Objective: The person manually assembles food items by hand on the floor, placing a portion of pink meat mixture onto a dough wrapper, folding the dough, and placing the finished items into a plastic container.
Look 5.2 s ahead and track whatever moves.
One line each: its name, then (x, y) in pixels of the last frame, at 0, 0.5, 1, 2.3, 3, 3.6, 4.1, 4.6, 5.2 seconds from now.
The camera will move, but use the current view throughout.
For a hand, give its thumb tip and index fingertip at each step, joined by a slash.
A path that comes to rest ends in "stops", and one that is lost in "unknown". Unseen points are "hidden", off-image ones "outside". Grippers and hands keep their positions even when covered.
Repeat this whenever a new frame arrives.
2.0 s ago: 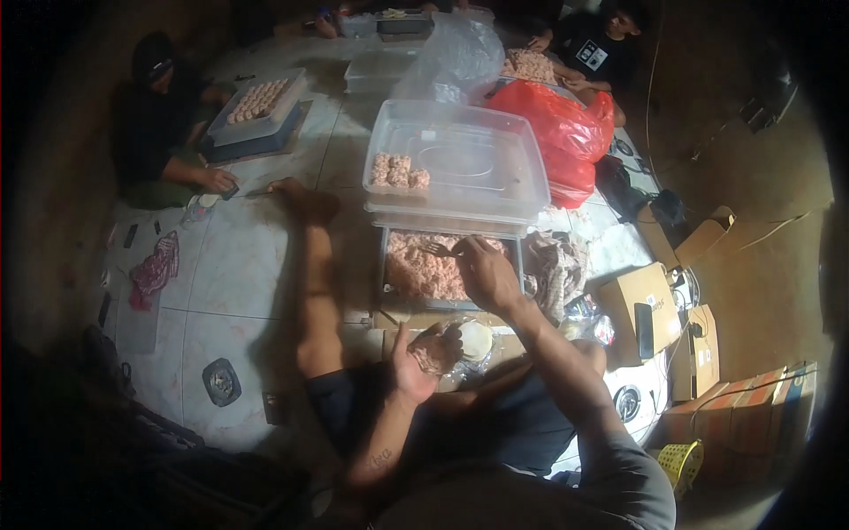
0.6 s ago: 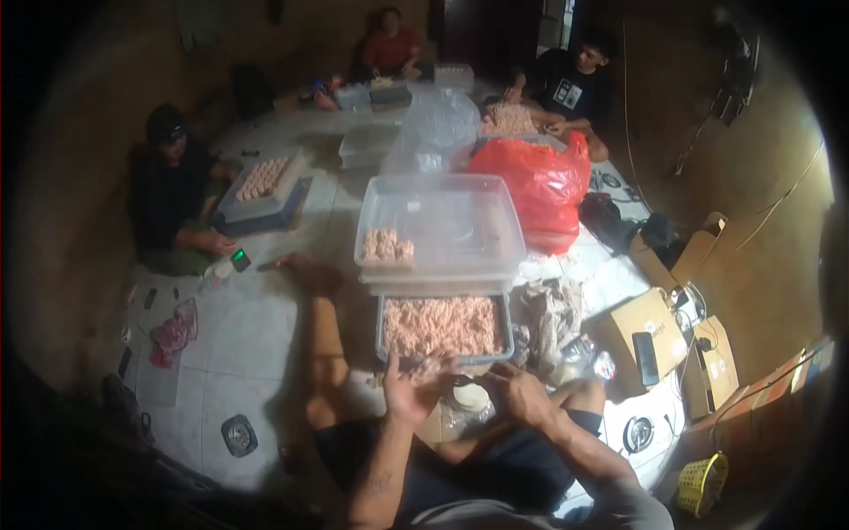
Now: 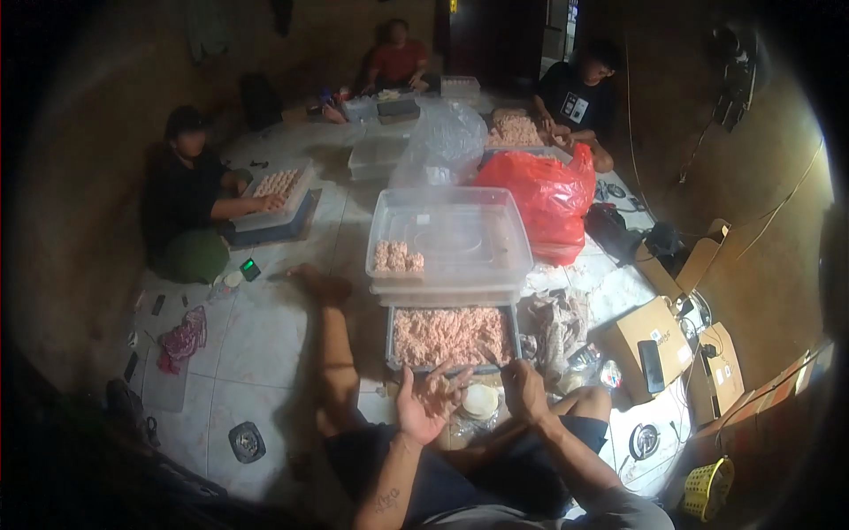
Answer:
metal fork: (488, 370) (476, 376) (486, 376) (475, 390) (476, 355) (478, 393) (475, 406) (485, 398) (493, 400)
left hand: (404, 369)/(452, 361) (405, 370)/(451, 370) (409, 370)/(461, 372) (415, 366)/(457, 370) (449, 400)/(455, 386) (465, 390)/(455, 375) (476, 399)/(459, 381) (460, 396)/(447, 372) (456, 403)/(444, 374)
right hand: (508, 374)/(512, 373) (494, 381)/(492, 372) (505, 384)/(501, 374) (495, 404)/(485, 390) (473, 363)/(467, 355) (487, 393)/(482, 395) (486, 410)/(479, 408) (487, 409)/(480, 416) (498, 414)/(493, 409)

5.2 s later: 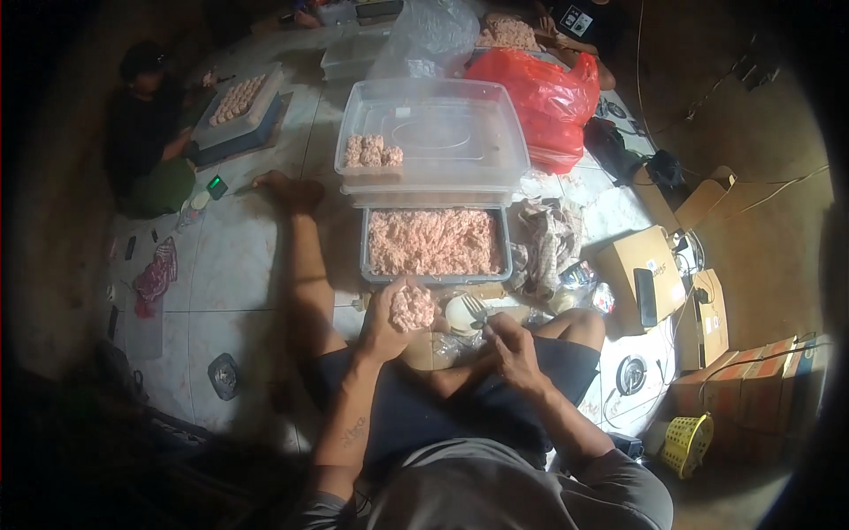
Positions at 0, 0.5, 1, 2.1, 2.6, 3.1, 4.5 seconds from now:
metal fork: (480, 317) (482, 317) (481, 314) (458, 317) (450, 270) (441, 314) (445, 317)
dough wrapper with pink meat filling: (413, 309) (409, 308) (415, 311) (435, 309) (396, 309) (418, 302) (423, 310)
left hand: (440, 319)/(425, 285) (441, 319)/(426, 285) (443, 315)/(428, 298) (452, 318)/(439, 300) (436, 330)/(417, 302) (447, 311)/(430, 299) (449, 321)/(440, 299)
right hand: (486, 333)/(480, 327) (488, 334)/(481, 327) (490, 333)/(482, 328) (477, 334)/(467, 320) (465, 268)/(460, 264) (473, 326)/(464, 321) (483, 326)/(478, 322)

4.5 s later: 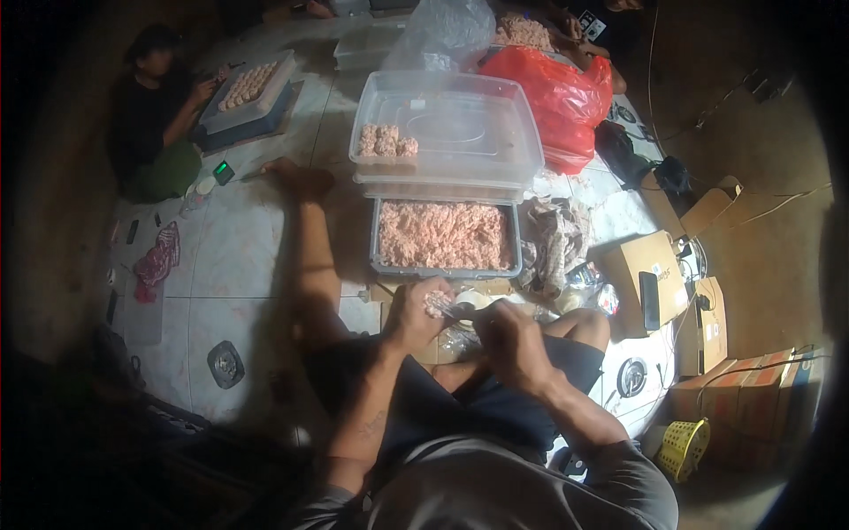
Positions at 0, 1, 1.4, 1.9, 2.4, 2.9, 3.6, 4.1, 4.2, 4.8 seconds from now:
metal fork: (458, 311) (470, 253) (473, 292) (468, 284) (452, 298) (471, 281) (501, 300) (493, 249) (486, 249) (461, 309)
dough wrapper with pink meat filling: (435, 303) (417, 306) (402, 292) (395, 296) (399, 303) (414, 306) (418, 319) (419, 298) (419, 295) (414, 290)
left hand: (460, 316)/(453, 293) (449, 331)/(438, 306) (422, 312)/(422, 252) (365, 296)/(420, 244) (432, 328)/(382, 234) (443, 344)/(393, 239) (451, 339)/(439, 322) (446, 319)/(430, 302) (452, 313)/(436, 280) (449, 289)/(424, 294)
right hand: (495, 322)/(491, 318) (487, 260)/(479, 249) (493, 310)/(493, 302) (481, 304)/(486, 297) (468, 313)/(472, 308) (480, 294)/(480, 289) (517, 317)/(516, 311) (511, 257)/(510, 254) (504, 259)/(502, 256) (484, 319)/(474, 307)

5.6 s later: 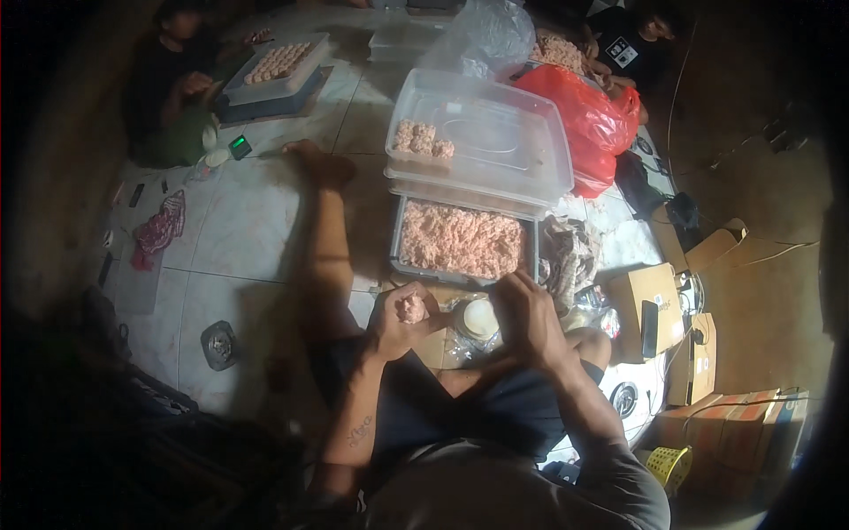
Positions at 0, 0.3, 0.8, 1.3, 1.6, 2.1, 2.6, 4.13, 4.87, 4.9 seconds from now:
metal fork: (475, 297) (500, 310) (498, 311) (483, 273) (502, 246) stops
dough wrapper with pink meat filling: (411, 309) (431, 318) (438, 311) (438, 302) (453, 292) (466, 123) (448, 134) stops
stained pale cloth rag: (570, 257) (570, 257) (570, 257) (570, 257) (570, 257) (570, 257) (570, 257) (570, 257) (594, 250) (602, 254)
left hand: (450, 320)/(436, 310) (465, 331)/(459, 299) (468, 324)/(457, 310) (468, 330)/(451, 299) (472, 310)/(460, 256) (359, 276)/(354, 249) (334, 279)/(339, 258) (485, 266)/(545, 283) (589, 293)/(580, 285) (592, 300)/(581, 289)
right hand: (503, 306)/(493, 292) (518, 332)/(514, 324) (526, 329)/(523, 323) (506, 298)/(507, 285) (460, 284)/(461, 251) (462, 120)/(464, 119) (434, 110)/(449, 142) (575, 297)/(577, 290) (606, 264)/(606, 257) (614, 268)/(613, 262)

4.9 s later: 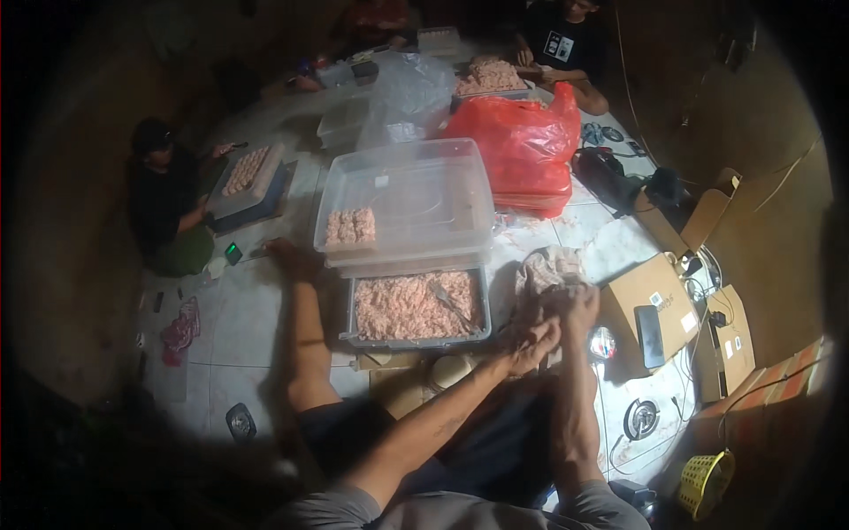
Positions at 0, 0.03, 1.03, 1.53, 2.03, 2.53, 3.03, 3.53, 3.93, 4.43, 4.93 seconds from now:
metal fork: (451, 305) (451, 305) (451, 305) (451, 305) (451, 305) (451, 305) (474, 273) (473, 279) (472, 284) (470, 291) (473, 298)
dough wrapper with pink meat filling: hidden hidden hidden hidden hidden (429, 379) (429, 379) (429, 379) (429, 379) (430, 377) (394, 379)
stained pale cloth rag: (550, 280) (561, 280) (571, 304) (539, 294) (561, 284) (514, 297) stops
left hand: (561, 324)/(557, 316) (566, 330)/(561, 319) (556, 337)/(557, 325) (568, 296)/(604, 295) (492, 380)/(488, 373) (464, 377)/(465, 364) (463, 379)/(458, 371) (471, 376)/(468, 366) (477, 379)/(476, 371) (465, 368)/(462, 370) (447, 375)/(453, 365)
right hand: (578, 286)/(578, 279) (589, 288)/(588, 282) (572, 317)/(564, 312) (553, 309)/(550, 307) (566, 294)/(578, 281) (483, 308)/(492, 306) (480, 277)/(482, 271) (482, 289)/(482, 282) (486, 295)/(482, 285) (486, 292)/(487, 289) (489, 286)/(493, 285)

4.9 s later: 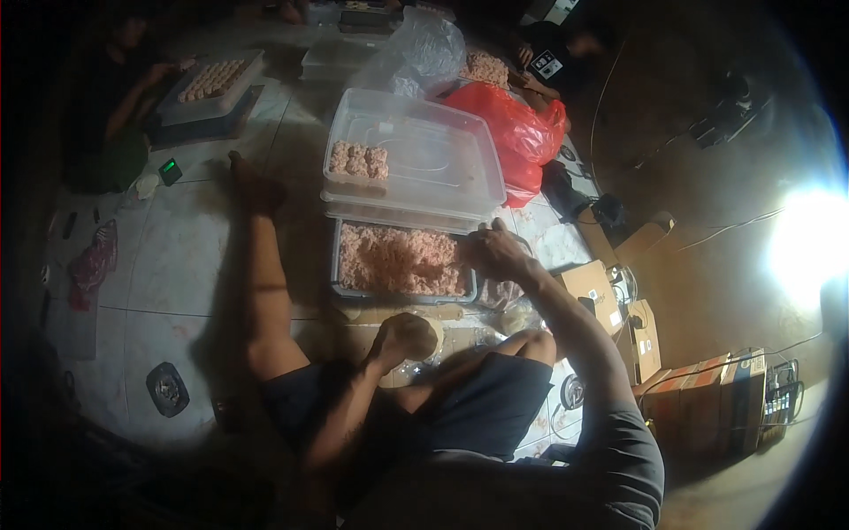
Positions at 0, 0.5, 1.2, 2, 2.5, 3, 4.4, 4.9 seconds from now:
metal fork: (467, 262) (464, 268) (431, 312) (434, 336) (405, 268) (411, 277) (418, 329) (427, 327)
dough wrapper with pink meat filling: (414, 337) (445, 312) (442, 300) (422, 329) (411, 353) (396, 335) (412, 315) (435, 343)
left hand: (424, 337)/(425, 328) (395, 282)/(425, 285) (359, 274)/(417, 258) (352, 295)/(416, 300) (360, 321)/(411, 323) (352, 303)/(401, 300) (343, 294)/(393, 279) (372, 295)/(431, 318)
right hand: (469, 255)/(471, 254) (482, 276)/(478, 271) (449, 327)/(443, 316) (460, 352)/(442, 335) (430, 273)/(428, 272) (443, 271)/(438, 269) (448, 349)/(436, 332) (460, 336)/(440, 325)

